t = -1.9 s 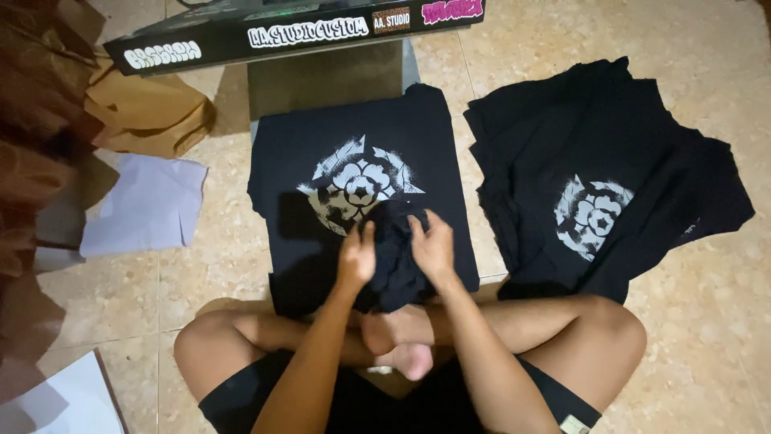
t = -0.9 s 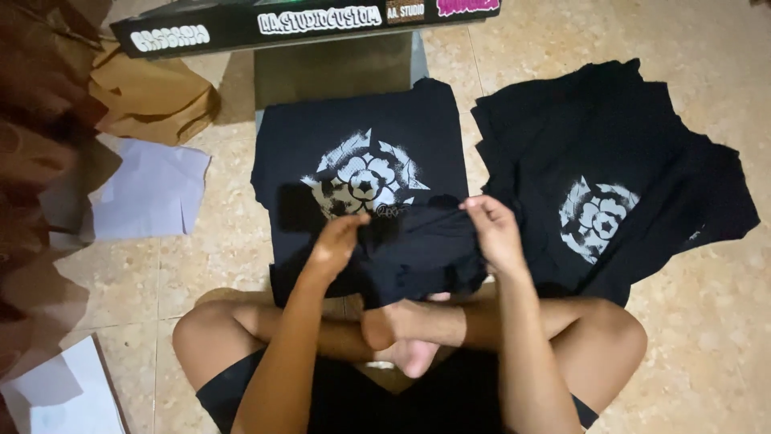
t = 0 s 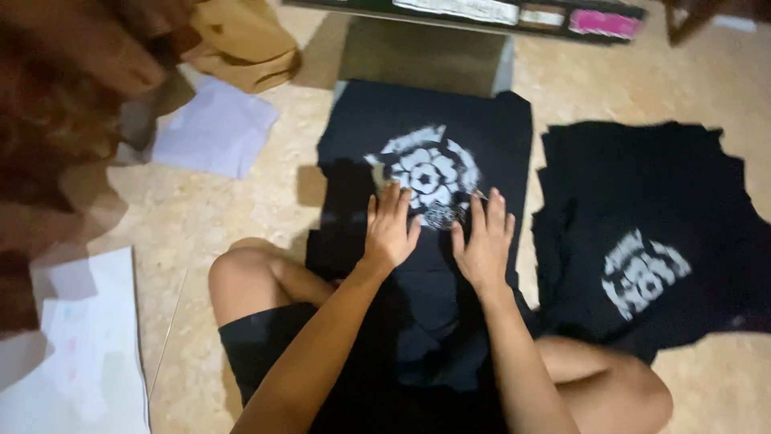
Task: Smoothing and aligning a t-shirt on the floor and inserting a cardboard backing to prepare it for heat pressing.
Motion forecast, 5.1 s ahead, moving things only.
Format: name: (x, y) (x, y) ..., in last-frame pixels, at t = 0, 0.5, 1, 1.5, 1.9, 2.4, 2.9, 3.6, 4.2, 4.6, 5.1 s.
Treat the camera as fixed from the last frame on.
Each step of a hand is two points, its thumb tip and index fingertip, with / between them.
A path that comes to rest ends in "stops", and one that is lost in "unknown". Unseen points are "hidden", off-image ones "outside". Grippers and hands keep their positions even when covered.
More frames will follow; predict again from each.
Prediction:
black t-shirt with white flower print: (424, 178) (424, 178) (424, 178) (424, 178) (424, 178) (424, 178) (424, 178) (438, 196) (615, 277) (654, 316) (604, 292)
left hand: (419, 218)/(410, 189) (407, 225)/(403, 193) (404, 229)/(399, 198) (405, 229)/(400, 198) (406, 242)/(402, 211) (415, 239)/(419, 220) (402, 221)/(397, 192) (370, 190)/(343, 172) (531, 205)/(503, 180) (565, 231)/(537, 204) (539, 230)/(514, 203)
right hand: (454, 225)/(474, 196) (445, 232)/(467, 203) (448, 235)/(471, 209) (448, 236)/(472, 210) (449, 237)/(472, 210) (449, 238)/(471, 210) (433, 234)/(449, 208) (522, 231)/(542, 217) (714, 390)/(754, 395) outside (695, 386)/(740, 411)

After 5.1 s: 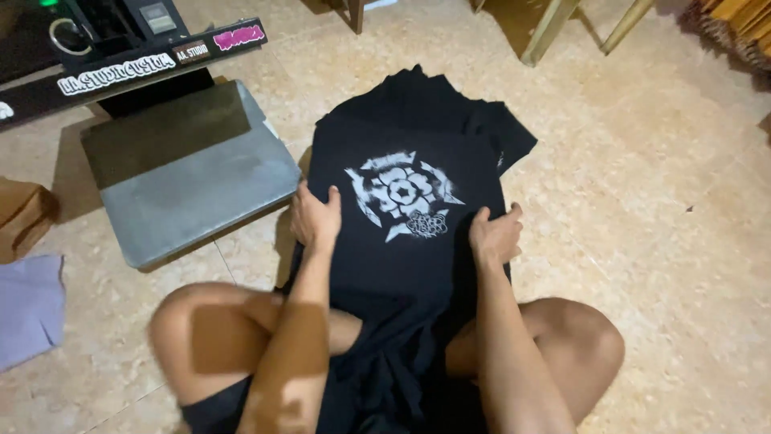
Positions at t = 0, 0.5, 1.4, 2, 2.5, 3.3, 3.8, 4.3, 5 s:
black t-shirt with white flower print: (402, 197) (418, 220) stops
small plain black cloth: (404, 356) (404, 356) (404, 356) (404, 356) (404, 356) (406, 313) (562, 254) (536, 269) (536, 269)
left hand: (332, 188)/(306, 183) (360, 214)/(338, 210) (398, 273)/(403, 244) (398, 274)/(405, 248) (398, 253)/(398, 226) (388, 259)/(389, 237) (395, 265)/(395, 243) (398, 261)/(384, 224) (402, 247)/(387, 219)
right hand: (487, 210)/(514, 205) (487, 244)/(495, 252) (413, 246)/(421, 226) (413, 256)/(426, 231) (408, 261)/(409, 233) (415, 256)/(414, 260) (611, 223)/(612, 222) (386, 229)/(385, 210) (409, 226)/(419, 204)

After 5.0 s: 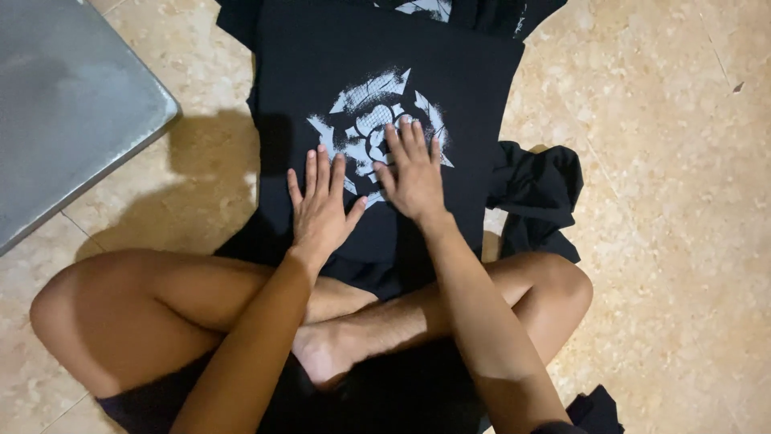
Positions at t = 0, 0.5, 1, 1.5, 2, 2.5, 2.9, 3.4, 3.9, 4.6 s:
left hand: (366, 199)/(340, 155) (359, 198)/(344, 154) (358, 198)/(344, 156) (359, 197)/(344, 155) (357, 197)/(343, 157) (356, 196)/(344, 156) (356, 196)/(344, 155) (368, 215)/(364, 176) (364, 216)/(359, 205) (386, 128)/(391, 85)
right hand: (374, 163)/(388, 124) (384, 150)/(397, 123) (385, 140)/(389, 133) (388, 136)/(390, 133) (387, 137)/(392, 130) (388, 135)/(393, 132) (386, 138)/(393, 130) (362, 171)/(384, 131) (381, 211)/(387, 216) (452, 119)/(480, 92)

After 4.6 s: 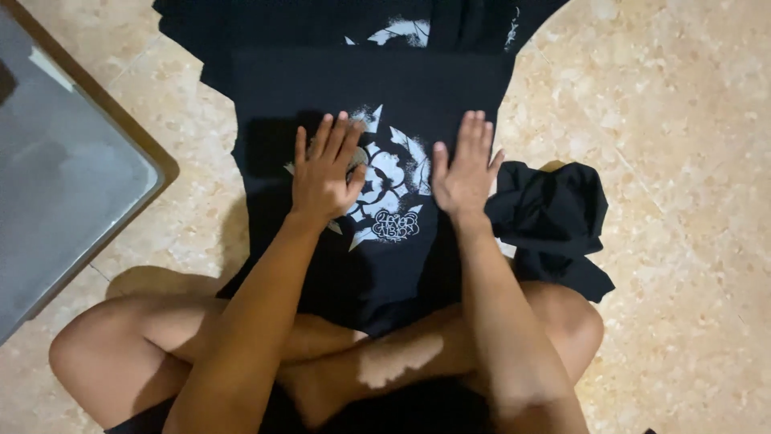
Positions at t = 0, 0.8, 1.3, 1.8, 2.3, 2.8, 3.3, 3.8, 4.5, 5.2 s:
left hand: (363, 164)/(360, 122) (316, 199)/(297, 162) (362, 162)/(342, 122) (291, 113)/(254, 77) (333, 99)/(310, 58) (354, 153)/(350, 115) (355, 247)/(301, 216) (379, 288)/(372, 249) (375, 285)/(382, 284) (387, 252)/(367, 208)
right hand: (438, 146)/(468, 113) (368, 169)/(388, 125) (404, 142)/(430, 105) (364, 155)/(381, 116) (372, 153)/(400, 116) (380, 150)/(401, 114) (462, 129)/(487, 104) (345, 204)/(348, 158) (384, 184)/(410, 137) (383, 210)/(417, 168)

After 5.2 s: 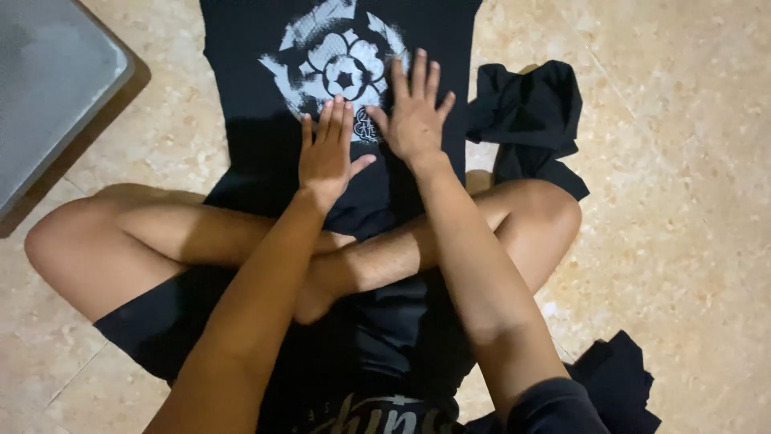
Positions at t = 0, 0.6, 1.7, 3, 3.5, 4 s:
left hand: (371, 155)/(349, 104) (374, 155)/(364, 119) (348, 124)/(312, 89) (350, 166)/(309, 138) (325, 129)/(302, 86) (308, 121)/(267, 92)
right hand: (365, 104)/(397, 57) (360, 119)/(401, 60) (410, 70)/(444, 35) (433, 54)/(463, 31) (324, 132)/(315, 98) (383, 84)/(403, 47)

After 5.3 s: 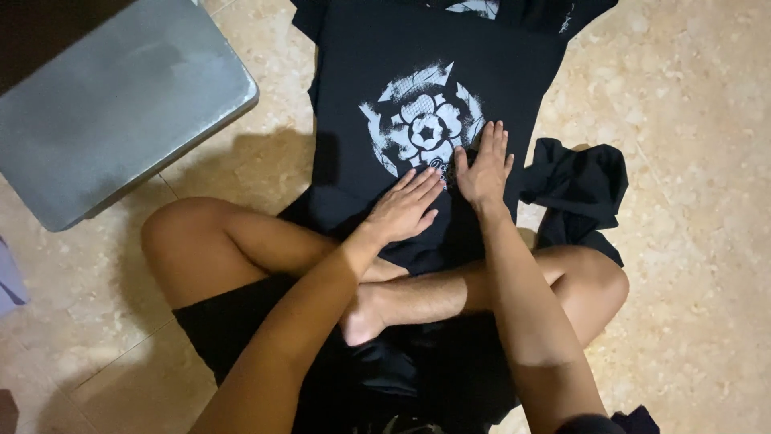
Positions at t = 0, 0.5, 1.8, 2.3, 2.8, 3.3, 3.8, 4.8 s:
left hand: (439, 215)/(444, 182) (422, 146)/(426, 108) (407, 162)/(402, 127) (406, 198)/(384, 163) (403, 186)/(356, 133) (405, 187)/(358, 133) (400, 184)/(358, 130) (400, 183)/(358, 129)
right hand: (457, 149)/(491, 122) (423, 157)/(430, 121) (428, 132)/(437, 98) (453, 119)/(483, 82) (394, 140)/(426, 86) (474, 106)/(513, 70) (406, 144)/(417, 106) (425, 155)/(425, 134)

